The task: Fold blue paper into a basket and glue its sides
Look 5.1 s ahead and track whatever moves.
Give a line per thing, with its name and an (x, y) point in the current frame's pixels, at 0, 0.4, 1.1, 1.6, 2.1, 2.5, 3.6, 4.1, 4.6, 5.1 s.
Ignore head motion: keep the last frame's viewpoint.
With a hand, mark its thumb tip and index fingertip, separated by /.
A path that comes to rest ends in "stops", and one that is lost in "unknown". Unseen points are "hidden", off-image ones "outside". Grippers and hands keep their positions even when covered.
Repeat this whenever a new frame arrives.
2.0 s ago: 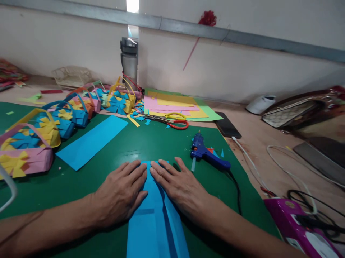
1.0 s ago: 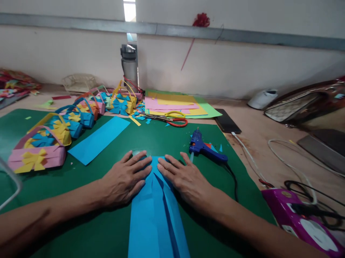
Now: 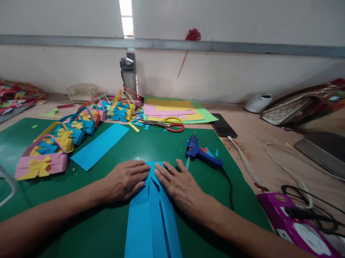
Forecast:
folded blue paper sheet: (152, 211) (152, 209) (153, 213) (154, 208) (157, 200) (156, 202) (155, 205) (156, 199) (153, 193) (148, 191)
left hand: (144, 182)/(151, 176) (143, 188)/(152, 175) (142, 182)/(144, 180) (147, 182)/(154, 173) (148, 184)/(154, 174) (148, 182)/(151, 169) (147, 180)/(149, 163) (142, 177)/(144, 156) (139, 164)/(139, 147) (143, 159)/(137, 170)
right hand: (163, 182)/(154, 172) (161, 184)/(151, 175) (166, 183)/(158, 175) (179, 213)/(171, 196) (186, 208)/(172, 197) (188, 208)/(173, 195) (165, 170)/(157, 166) (163, 162)/(162, 158) (160, 164)/(162, 164) (154, 162)/(158, 163)

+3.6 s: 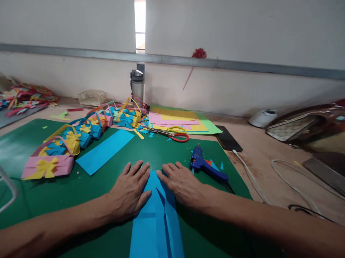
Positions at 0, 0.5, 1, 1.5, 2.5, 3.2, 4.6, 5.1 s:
folded blue paper sheet: (156, 217) (157, 211) (156, 204) (151, 202) (151, 199) (152, 196) (152, 198) (149, 218)
left hand: (149, 189)/(152, 171) (144, 186)/(147, 164) (142, 173)/(143, 154) (147, 167)/(140, 179) (154, 161)/(150, 171) (157, 167)/(153, 173) (153, 160)/(152, 167) (142, 173)/(143, 161)
right hand: (168, 180)/(159, 175) (166, 172)/(165, 167) (164, 174)/(166, 174) (158, 172)/(162, 173) (161, 170)/(163, 169) (160, 162)/(164, 165) (164, 167)/(164, 168) (167, 180)/(161, 179)

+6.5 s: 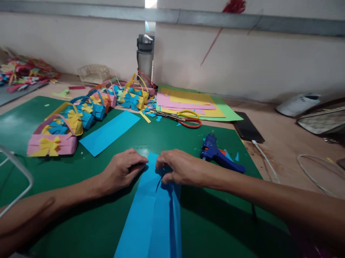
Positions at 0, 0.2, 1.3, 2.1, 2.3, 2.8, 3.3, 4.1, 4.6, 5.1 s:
folded blue paper sheet: (154, 207) (155, 204) (149, 202) (156, 200) (158, 200) (159, 202) (161, 204) (170, 207) stops
left hand: (144, 164)/(149, 165) (144, 167)/(146, 172) (141, 170)/(152, 175) (141, 166)/(146, 174) (142, 166)/(147, 174) (142, 166)/(145, 174) (142, 168)/(147, 176) (145, 173)/(148, 179) (154, 164)/(161, 176) (153, 167)/(163, 180)
right hand: (164, 183)/(158, 172) (163, 185)/(158, 175) (158, 170)/(156, 176) (166, 169)/(160, 169) (168, 169)/(161, 169) (159, 179)/(161, 170) (162, 168)/(162, 168) (176, 181)/(175, 187) (177, 180)/(172, 185) (178, 178)/(172, 182)

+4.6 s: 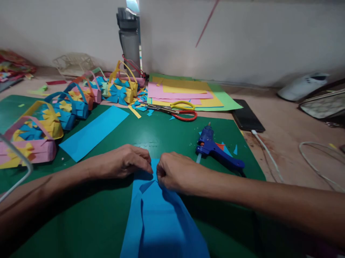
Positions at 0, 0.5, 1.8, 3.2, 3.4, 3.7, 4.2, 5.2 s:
folded blue paper sheet: (159, 214) (160, 214) (167, 222) (164, 215) (164, 216) (160, 214) (153, 220) (147, 207)
left hand: (143, 165)/(151, 178) (143, 168)/(154, 182) (146, 173)/(155, 183) (143, 161)/(153, 173) (142, 158)/(151, 168) (137, 147)/(150, 146) (141, 144)/(145, 132) unknown
right hand: (169, 181)/(164, 186) (171, 179)/(165, 183) (164, 187)/(164, 173) (156, 184)/(160, 169) (154, 181)/(156, 166) (160, 180)/(154, 148) (162, 182)/(161, 167) (152, 170)/(170, 123)

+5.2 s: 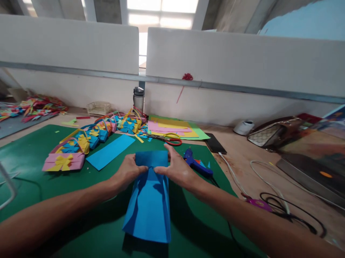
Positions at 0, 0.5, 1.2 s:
folded blue paper sheet: (150, 197) (152, 203) (172, 216)
right hand: (155, 168)/(163, 143) (162, 178)/(166, 175) (167, 186)/(167, 181)

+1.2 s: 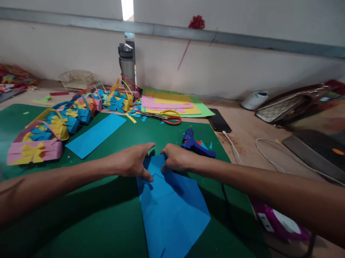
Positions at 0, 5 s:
folded blue paper sheet: (169, 204) (158, 209)
left hand: (150, 178)/(154, 144) (133, 176)/(125, 189)
right hand: (164, 172)/(164, 167) (137, 185)/(137, 178)

